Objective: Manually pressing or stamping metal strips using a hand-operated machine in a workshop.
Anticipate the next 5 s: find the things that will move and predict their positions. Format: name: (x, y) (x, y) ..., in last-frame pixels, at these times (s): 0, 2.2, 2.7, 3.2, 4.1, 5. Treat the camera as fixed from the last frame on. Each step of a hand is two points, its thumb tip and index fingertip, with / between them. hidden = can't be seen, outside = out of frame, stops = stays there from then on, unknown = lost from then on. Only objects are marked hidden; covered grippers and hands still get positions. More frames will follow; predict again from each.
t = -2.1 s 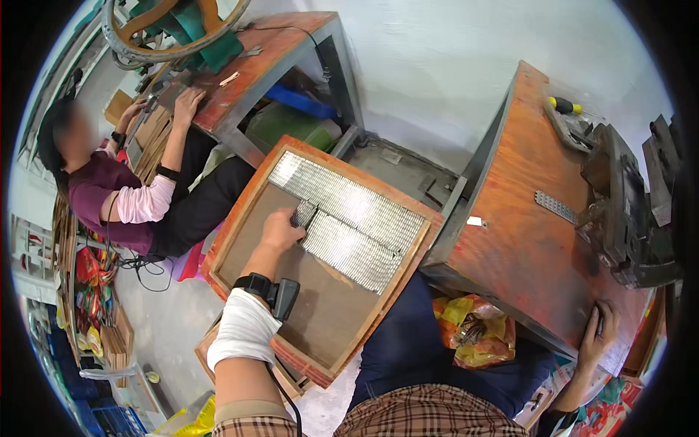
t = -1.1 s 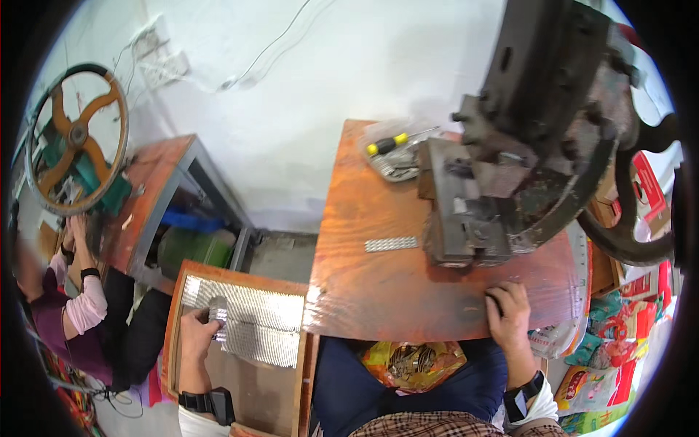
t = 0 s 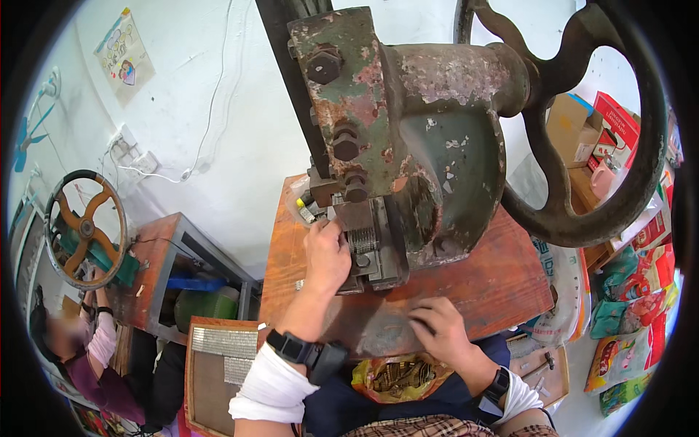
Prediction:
bunch of silver metal strips: (359, 237) (371, 239) (359, 241) (339, 230) (366, 328) (389, 385)
dark press handwheel with red grip: (557, 93) (539, 98) (543, 90) (546, 82) stops
left hand: (338, 237)/(342, 220) (351, 236)/(353, 216) (364, 256)/(364, 215) (362, 236)/(341, 229) (372, 342)/(347, 307) (395, 389)/(382, 381)
right hand: (414, 322)/(414, 311) (615, 182)/(617, 173) unknown

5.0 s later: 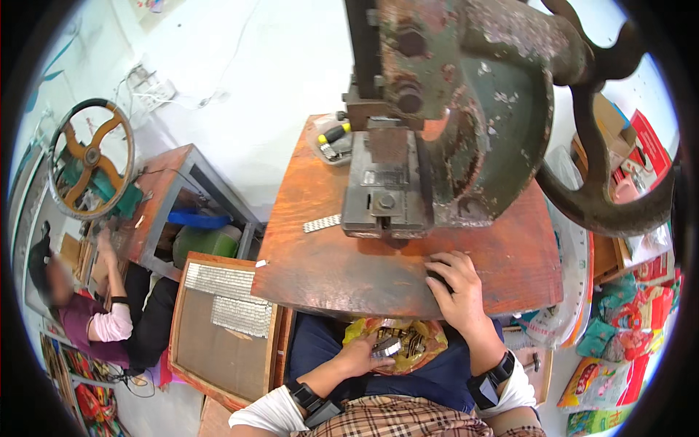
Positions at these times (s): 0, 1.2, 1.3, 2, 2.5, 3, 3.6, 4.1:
left hand: (391, 353)/(379, 341) (337, 141)/(340, 136) (338, 137)/(340, 133) (320, 144)/(324, 137) (293, 152)/(290, 142) (220, 311)/(209, 305) (233, 315)/(224, 305) (227, 314)/(218, 306)
right hand: (431, 281)/(432, 266) (425, 289)/(426, 274) (423, 289)/(423, 274) (423, 291)/(425, 274) (421, 294)/(420, 280) (440, 283)/(439, 270) (450, 278)/(449, 268) (446, 280)/(446, 268)

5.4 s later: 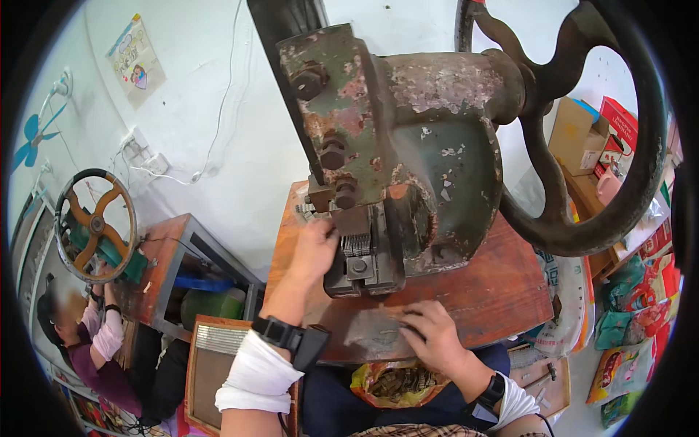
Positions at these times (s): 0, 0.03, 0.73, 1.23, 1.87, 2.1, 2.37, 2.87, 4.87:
bunch of silver metal strips: (356, 243) (354, 243) (371, 242) (372, 244) (371, 243) (370, 243) (369, 245) (370, 246) (343, 238)
left hand: (334, 236)/(339, 219) (331, 236)/(335, 218) (351, 243)/(350, 219) (351, 245)/(349, 222) (353, 245)/(351, 218) (350, 244)/(347, 215) (350, 246)/(348, 221) (350, 248)/(351, 222) (348, 251)/(328, 228)
right hand: (403, 330)/(403, 314) (400, 326)/(401, 310) (365, 261)/(382, 216) (371, 260)/(384, 222) (360, 256)/(380, 212) (361, 257)/(379, 215) (371, 257)/(381, 221) unknown

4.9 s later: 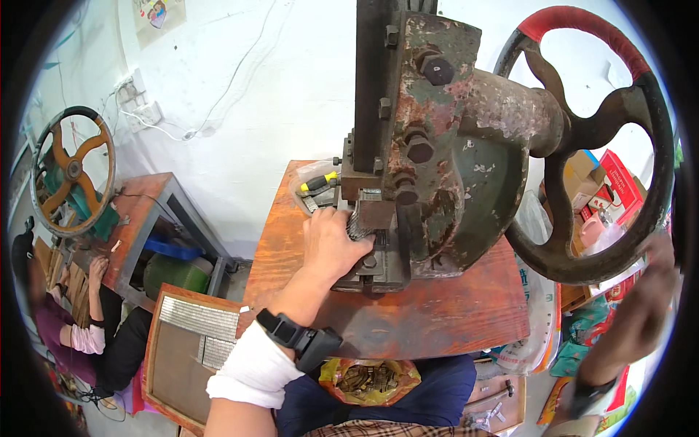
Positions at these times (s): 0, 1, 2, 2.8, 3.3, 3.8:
bunch of silver metal strips: (358, 223) (367, 324) (336, 344) hidden hidden hidden
bunch of silver metal strips: (213, 352) (213, 352) (213, 352) (213, 352) (210, 339) (206, 334)
left hand: (362, 238)/(345, 209) (368, 340)/(343, 289) (307, 320)/(345, 329) (204, 343)/(195, 341) (223, 346)/(211, 335) (217, 346)/(207, 334)
right hand: (644, 271)/(643, 255) (365, 358)/(359, 315) (409, 335)/(421, 305) (418, 329)/(425, 312) stops

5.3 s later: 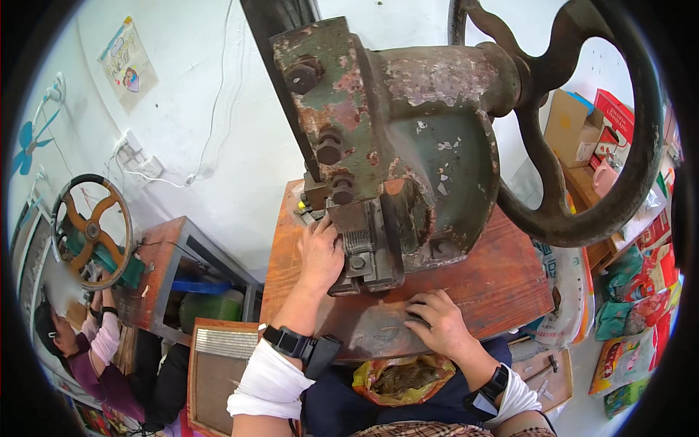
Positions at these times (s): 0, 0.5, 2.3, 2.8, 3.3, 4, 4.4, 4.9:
bunch of silver metal strips: (356, 239) (363, 240) (360, 245) (344, 245) (334, 230) (267, 302) (299, 366) (395, 382)
left hand: (337, 239)/(339, 224) (348, 237)/(348, 215) (349, 238)/(350, 217) (357, 251)/(361, 217) (357, 242)/(334, 226) (257, 289)/(289, 288) (285, 357)/(322, 355) (391, 381)/(387, 380)
right hand: (410, 323)/(411, 308) (361, 259)/(385, 215) (613, 129)/(619, 106) unknown

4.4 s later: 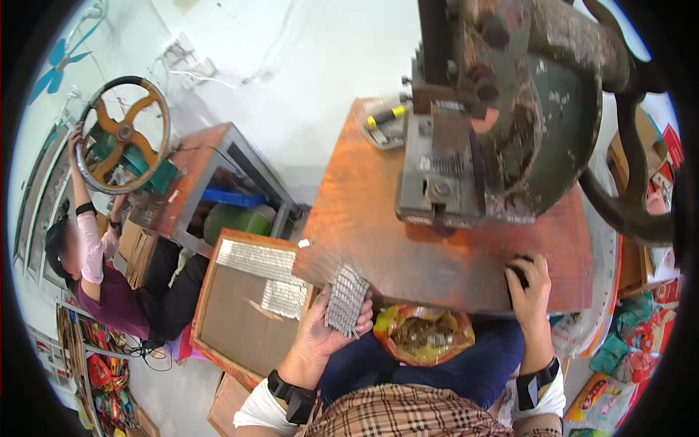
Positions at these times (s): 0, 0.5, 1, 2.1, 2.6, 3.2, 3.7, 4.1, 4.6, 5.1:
bunch of silver metal strips: (346, 299) (417, 335) hidden hidden hidden hidden hidden hidden hidden hidden
bunch of silver metal strips: (273, 296) (273, 296) (273, 296) (258, 291) (429, 161) (451, 159) (442, 162) stops
left hand: (320, 285)/(362, 290) (411, 334)/(406, 331) (273, 302)/(260, 297) (270, 299)/(262, 294) (415, 172)/(400, 162) (424, 151)/(428, 146) (418, 161)/(421, 136) (419, 162)/(419, 138) stops
right hand: (509, 273)/(514, 265) (502, 272)/(505, 265) (513, 272)/(514, 266) (513, 272)/(515, 267) (499, 276)/(503, 269) (501, 278)/(506, 270) (425, 181)/(458, 136) (442, 191)/(466, 146) (440, 181)/(461, 140) (435, 183)/(455, 141)

